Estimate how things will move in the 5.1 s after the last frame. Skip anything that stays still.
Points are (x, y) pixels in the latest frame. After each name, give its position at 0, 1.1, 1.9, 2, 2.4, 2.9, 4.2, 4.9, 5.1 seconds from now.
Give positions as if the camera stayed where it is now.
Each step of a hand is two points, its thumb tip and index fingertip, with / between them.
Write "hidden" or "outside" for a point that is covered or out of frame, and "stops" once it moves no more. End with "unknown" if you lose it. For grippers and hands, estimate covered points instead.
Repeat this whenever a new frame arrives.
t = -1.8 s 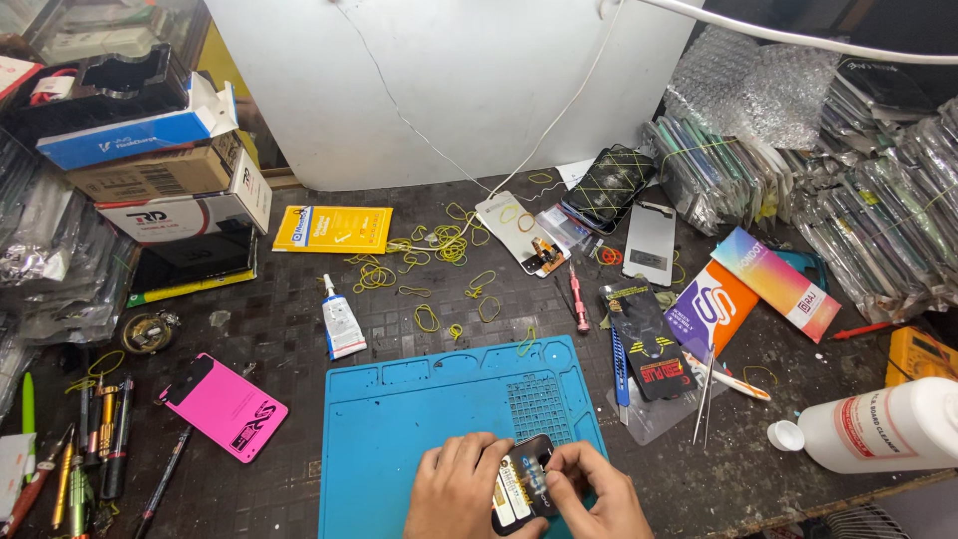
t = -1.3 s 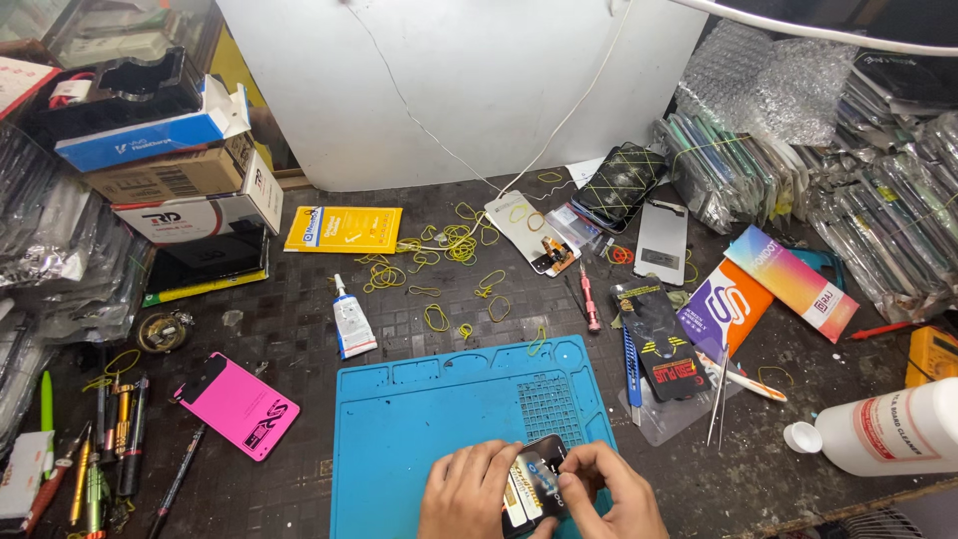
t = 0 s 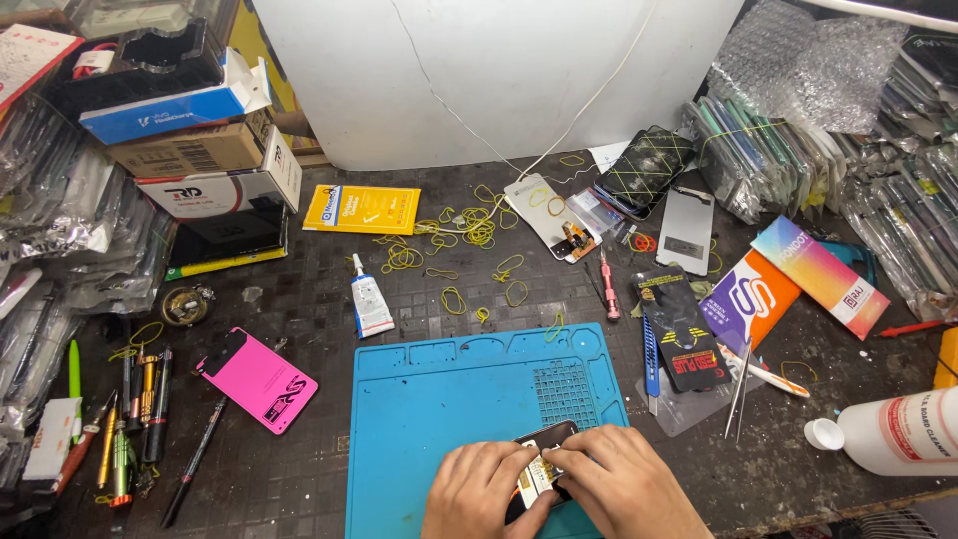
black smartphone: (531, 472) (512, 479) (514, 476) (514, 476) (516, 471) (523, 477) (521, 467) (439, 442) (444, 447)
clear printed screen film: (530, 473) (497, 484) (497, 487) (497, 488) (511, 487) (732, 317) (670, 322) stops
left hand: (546, 498)/(527, 448) (494, 536)/(464, 451) (496, 536)/(461, 447) (496, 535)/(461, 447) (496, 533)/(463, 448) (498, 533)/(465, 447) (518, 515)/(476, 436) (456, 467)/(451, 424) (455, 453)/(465, 426)
right hand: (563, 482)/(554, 454) (554, 491)/(550, 468) (550, 497)/(535, 477) (550, 500)/(535, 479) (578, 486)/(579, 465) (740, 372)/(771, 361) (601, 505)/(624, 487) (608, 510)/(623, 496) (601, 513)/(609, 497)

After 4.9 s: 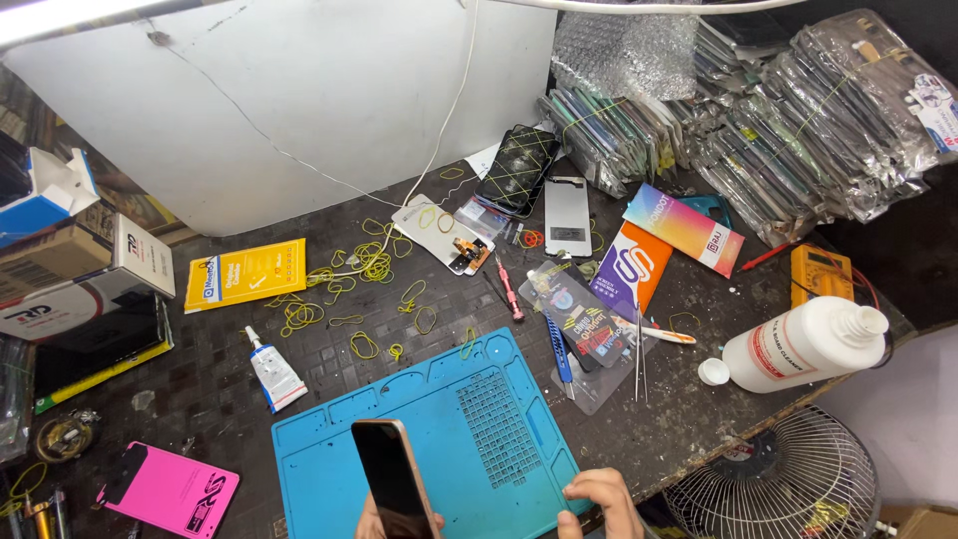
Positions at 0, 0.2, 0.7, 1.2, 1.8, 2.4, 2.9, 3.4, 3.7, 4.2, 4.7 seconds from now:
black smartphone: (395, 487) (398, 492) (446, 509) (455, 510) (451, 510) (446, 485) (461, 477) (438, 488) (429, 499) (439, 477) (379, 456)
left hand: (416, 508)/(406, 462) (408, 498)/(418, 462) (382, 524)/(443, 470) (406, 504)/(474, 476) (400, 501)/(449, 462) (403, 485)/(442, 450) (416, 482)/(457, 445) (393, 494)/(432, 450) (378, 487)/(433, 454) (377, 467)/(456, 425) (316, 458)/(387, 406)
right hand: (567, 505)/(577, 488) (559, 512)/(564, 493) outside/(497, 487) (518, 514)/(499, 473) (550, 494)/(562, 430) (554, 484)/(559, 447) (523, 486)/(528, 468) (514, 516)/(529, 478) (526, 529)/(538, 484) (541, 523)/(548, 488) (546, 525)/(553, 511)

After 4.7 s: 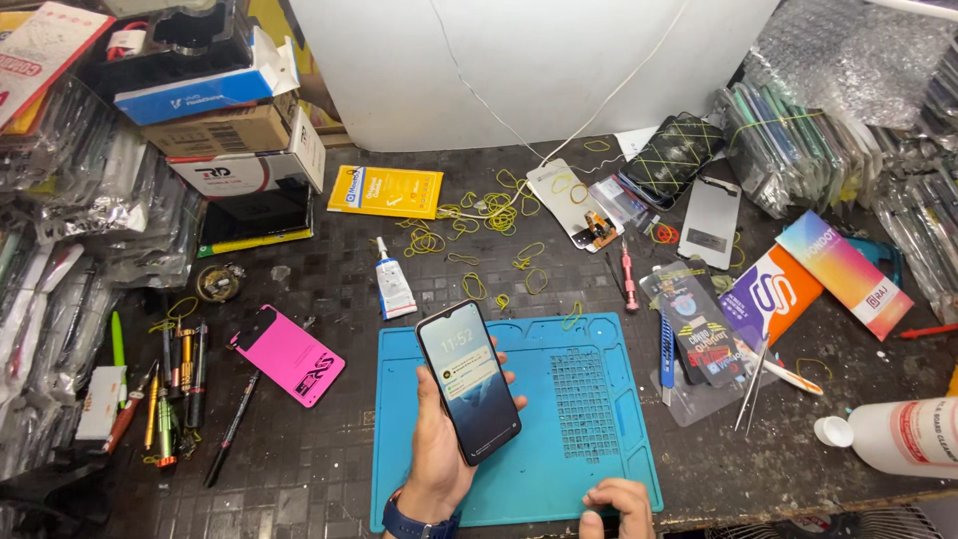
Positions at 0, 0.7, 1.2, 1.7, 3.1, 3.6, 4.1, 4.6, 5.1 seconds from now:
black smartphone: (469, 382) (497, 430) (536, 458) (532, 465) hidden hidden (554, 431) (542, 400) (545, 392)
left hand: (416, 364)/(484, 341) (447, 410)/(517, 386) (485, 423)/(556, 412) (488, 433)/(553, 414) (459, 440)/(540, 455) (462, 446)/(542, 461) (428, 392)/(491, 398) (422, 391)/(473, 397) (420, 394)/(466, 399)
right hand: (590, 501)/(599, 491) (576, 506)/(593, 476) (606, 475)/(566, 457) (604, 491)/(557, 472) (635, 513)/(583, 487) (631, 490)/(569, 468) (603, 417)/(530, 412) (573, 386)/(514, 386) (586, 384)/(523, 371)

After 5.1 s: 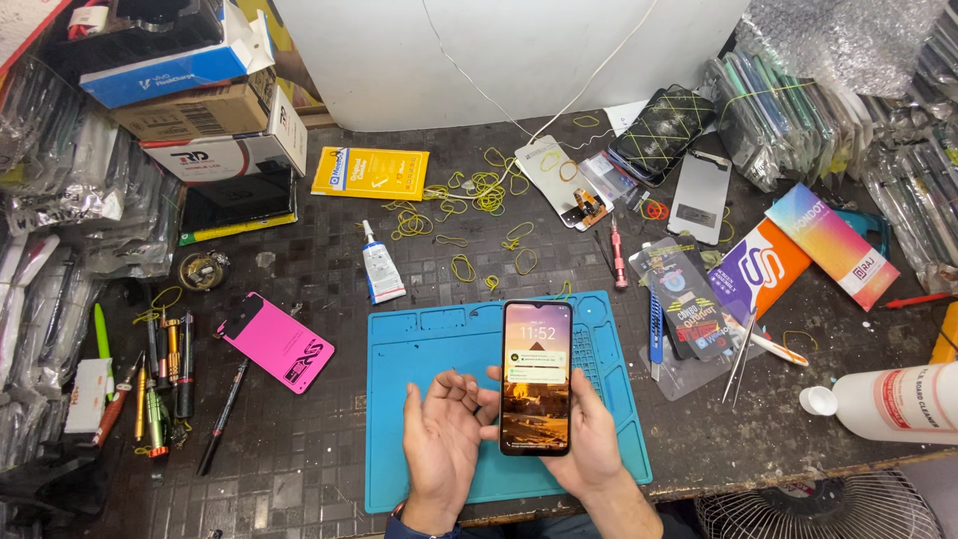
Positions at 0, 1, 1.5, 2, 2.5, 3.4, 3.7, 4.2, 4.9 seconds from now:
black smartphone: (536, 377) (540, 382) (539, 384) (541, 376) (569, 353) (624, 318) (623, 312) (587, 327) (567, 334)
right hand: (577, 367)/(513, 357) (577, 374)/(519, 360) (570, 387)/(524, 359) (552, 439)/(556, 337) (573, 425)/(579, 316) (626, 397)/(629, 283) (635, 386)/(624, 277) (611, 384)/(585, 296) (600, 394)/(564, 308)

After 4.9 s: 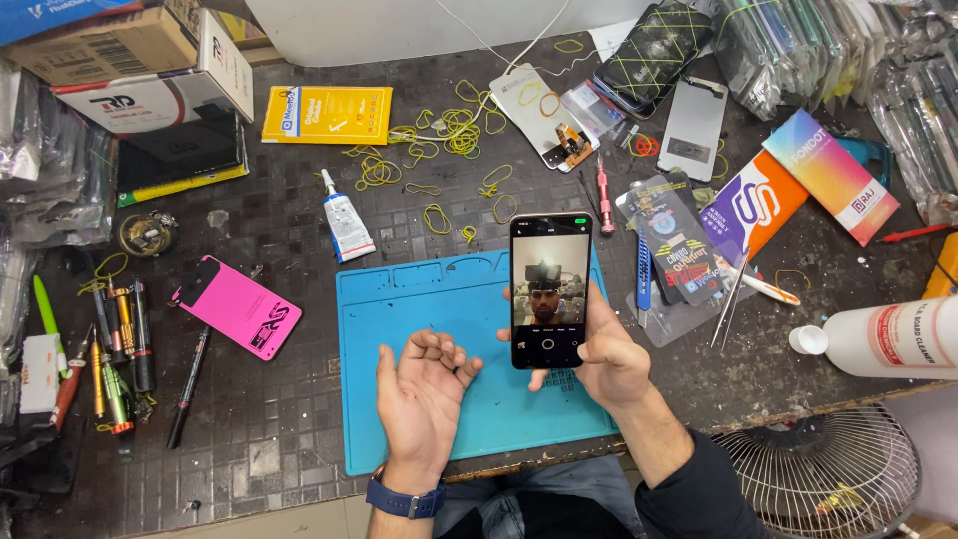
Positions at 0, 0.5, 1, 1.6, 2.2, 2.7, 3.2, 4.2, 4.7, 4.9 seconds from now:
black smartphone: (549, 292) (554, 292) (552, 293) (544, 297) (547, 300) (562, 301) (568, 293) (527, 340) (536, 339) (524, 349)
right hand: (584, 355)/(546, 263) (590, 357)/(548, 262) (572, 367)/(551, 260) (562, 375)/(545, 262) (567, 368)/(548, 265) (596, 308)/(556, 264) (626, 308)/(560, 256) (522, 366)/(514, 310) (537, 358)/(523, 311) (546, 352)/(523, 312)

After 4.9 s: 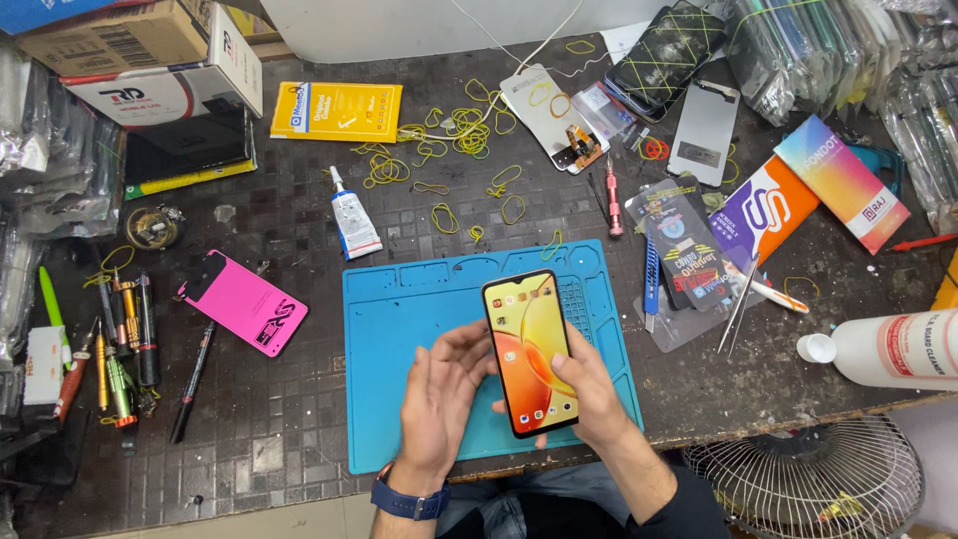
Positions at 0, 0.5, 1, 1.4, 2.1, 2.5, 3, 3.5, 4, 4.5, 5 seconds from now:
black smartphone: (531, 353) (479, 364) (485, 362) (485, 364) (478, 360) (479, 360) (468, 360) (463, 362) (452, 364) (456, 370) (464, 371)
left hand: (418, 348)/(477, 335) (450, 354)/(484, 321) (457, 359)/(489, 333) (458, 360)/(491, 334) (449, 357)/(489, 330) (444, 355)/(486, 331) (405, 346)/(477, 320) (407, 344)/(478, 319) (397, 344)/(464, 317) (396, 348)/(472, 329) (407, 349)/(477, 330)
right hand: (554, 356)/(531, 316) (502, 373)/(524, 306) (525, 422)/(508, 363) (502, 400)/(512, 332) (481, 405)/(491, 345) (464, 413)/(477, 350) (469, 407)/(481, 348) (460, 420)/(468, 361) (471, 425)/(476, 368) (517, 415)/(524, 358) (524, 413)/(528, 357)

